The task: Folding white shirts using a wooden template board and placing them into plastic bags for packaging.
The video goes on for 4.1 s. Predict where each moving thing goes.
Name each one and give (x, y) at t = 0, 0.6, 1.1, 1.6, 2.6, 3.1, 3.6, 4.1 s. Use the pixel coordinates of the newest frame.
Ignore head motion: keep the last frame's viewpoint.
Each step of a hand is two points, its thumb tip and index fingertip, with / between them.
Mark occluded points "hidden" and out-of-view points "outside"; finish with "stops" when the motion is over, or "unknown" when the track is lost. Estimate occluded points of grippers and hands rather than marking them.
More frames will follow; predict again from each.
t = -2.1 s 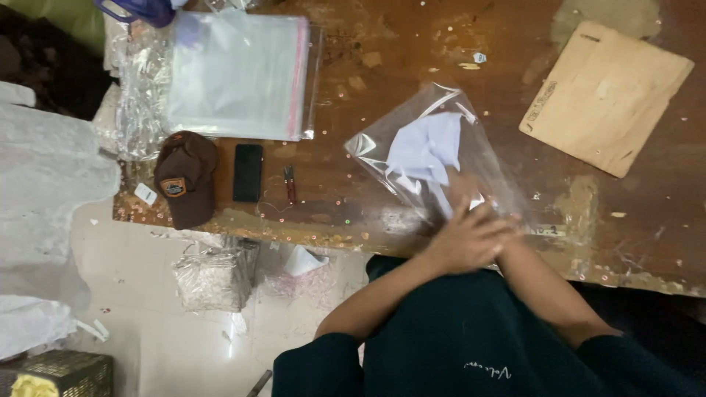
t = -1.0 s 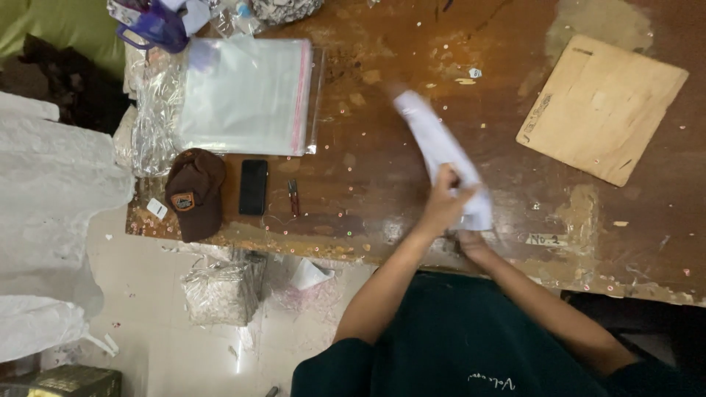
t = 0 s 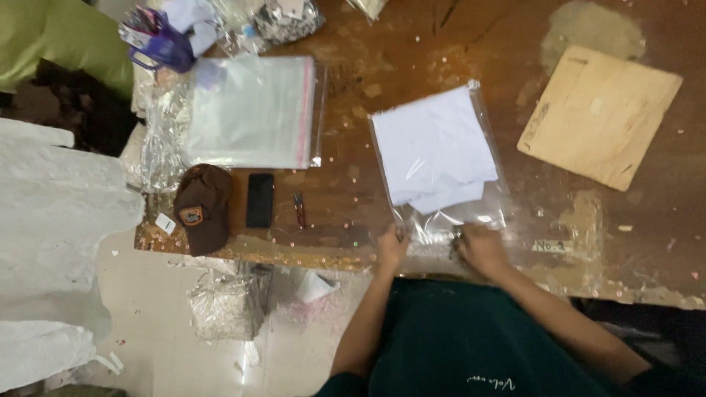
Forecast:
white shirt: (435, 149) (427, 153) (429, 148) (429, 148) (422, 150) (423, 150) (420, 164) (431, 173)
clear plastic bag: (438, 165) (433, 169) (433, 165) (434, 165) (425, 165) (425, 164) (422, 167) (434, 173)
left hand: (407, 234)/(401, 227) (401, 225)/(406, 228) (390, 219)/(398, 222) (393, 220)/(399, 223) (370, 211)/(380, 221) (379, 220)/(378, 204) (380, 223)/(380, 223) (415, 230)/(411, 209)
right hand: (458, 244)/(459, 231) (408, 249)/(410, 244) (493, 236)/(492, 230) (407, 242)/(402, 240) (634, 224)/(631, 229) (479, 222)/(460, 203) (483, 219)/(474, 214) (455, 222)/(443, 218)

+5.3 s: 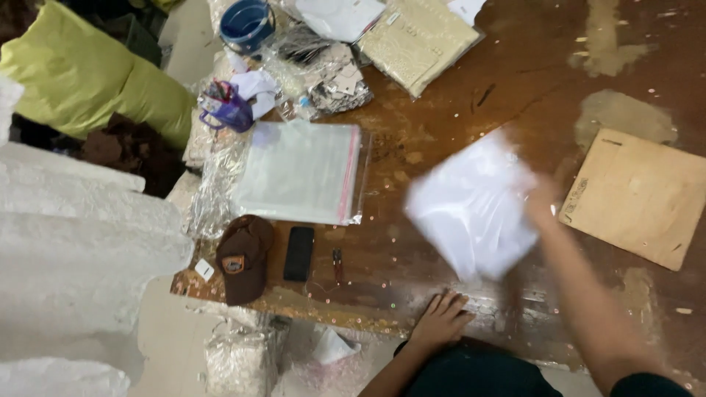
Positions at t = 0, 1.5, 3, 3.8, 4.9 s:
white shirt: hidden outside outside outside (605, 310)
left hand: (459, 335)/(472, 315) outside outside outside (499, 327)/(493, 328)
right hand: (519, 185)/(524, 188) outside outside outside unknown

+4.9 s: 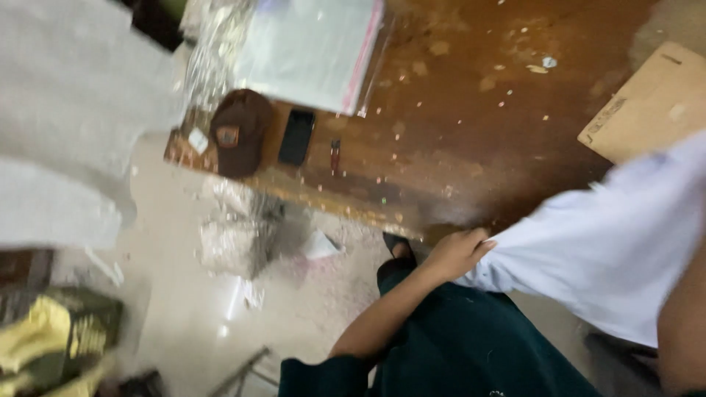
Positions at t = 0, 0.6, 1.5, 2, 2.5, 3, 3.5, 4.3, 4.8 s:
white shirt: (601, 243) (472, 149) (502, 167) (502, 167) (502, 167) (502, 167) (502, 167) (497, 169) (495, 171)
wooden template board: (656, 108) (656, 108) (693, 109) (679, 106) (543, 131) (421, 153) (425, 153) (420, 150) (420, 150)
left hand: (490, 244)/(483, 246) (388, 168)/(379, 148) (430, 134)/(421, 116) (427, 140)/(421, 119) (406, 177)/(403, 163) (365, 164)/(355, 152) (370, 156)/(362, 143) (383, 234)/(370, 222) (402, 206)/(392, 216)

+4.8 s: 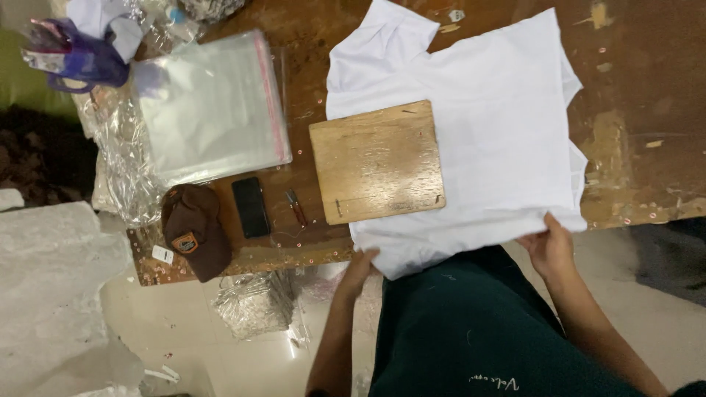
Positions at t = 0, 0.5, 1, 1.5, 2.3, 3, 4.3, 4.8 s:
white shirt: (458, 149) (457, 128) (454, 123) (457, 108) (455, 139) (460, 152) (432, 140) (398, 156)
left hand: (383, 239)/(380, 245) (377, 208)/(382, 203) (407, 179)/(408, 172) (396, 129)/(395, 116) (350, 140)/(345, 152) (367, 121)/(347, 103) (494, 181)/(492, 162) (367, 217)/(369, 215)
right hand: (550, 205)/(538, 205) (475, 214)/(477, 196) (530, 149)/(541, 135) (534, 89)/(534, 74) (541, 104)/(536, 100) (526, 103)/(528, 83) (473, 59)/(467, 58) (352, 109)/(345, 88)

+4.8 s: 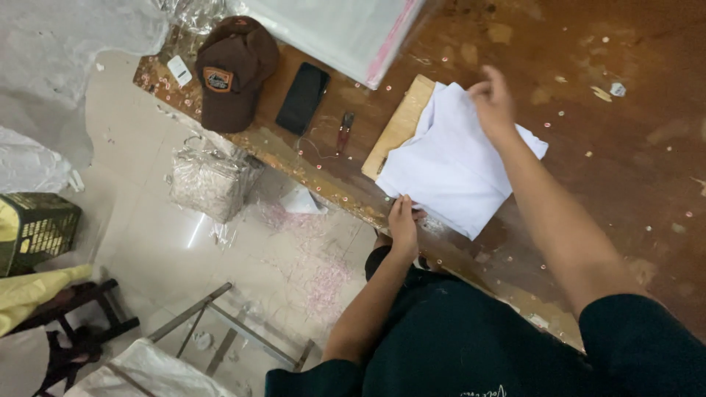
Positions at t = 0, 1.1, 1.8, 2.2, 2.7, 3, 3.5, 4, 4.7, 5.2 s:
white shirt: (458, 163) (501, 154) (511, 165) (519, 161) (526, 156) (532, 159) (530, 159) (494, 162) (505, 179) (470, 173)
wooden template board: (430, 149) (495, 170) (497, 175) (507, 165) (517, 164) (539, 273) (656, 230) (662, 217) stops
left hand: (405, 194)/(401, 193) (424, 209)/(425, 203) (457, 201)/(446, 196) (459, 201)/(450, 194) (468, 191)/(464, 191) (473, 194)/(468, 194) (475, 198)/(464, 209) (455, 194)/(440, 192) (482, 204)/(486, 172) (410, 92)/(412, 94)
right hand: (473, 92)/(483, 69) (577, 158)/(577, 154) (563, 200)/(567, 204) (584, 207)/(593, 202) (523, 235)/(515, 234) (548, 335)/(543, 331) (626, 294)/(613, 289) (545, 176)/(552, 176) (508, 189)/(490, 184) (471, 181)/(473, 184)

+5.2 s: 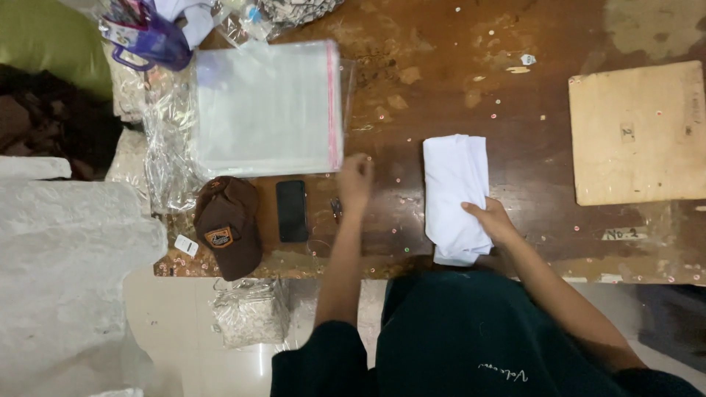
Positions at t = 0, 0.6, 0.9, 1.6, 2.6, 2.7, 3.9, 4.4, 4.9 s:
white shirt: (457, 198) (460, 196) (499, 201) (586, 236) (520, 201) (512, 188) (535, 180) (520, 188) (529, 204)
clear plastic bag: (270, 108) (280, 106) (390, 164) (465, 187) (537, 186) (549, 187) (554, 189) (544, 195) (541, 202)
left hand: (370, 167)/(372, 167) (340, 149)/(343, 150) (424, 193)/(423, 192) (503, 239)/(505, 214) (585, 259)/(603, 245) (600, 264)/(613, 250) (620, 276)/(636, 258) (593, 283)/(601, 252) (477, 215)/(457, 198)
right hand: (462, 205)/(465, 204) (466, 202)/(469, 207) (502, 211)/(507, 217) (596, 262)/(601, 259) (538, 242)/(540, 229) (528, 228)/(532, 216) (497, 194)/(498, 182) (474, 219)/(461, 203) (544, 247)/(551, 212)

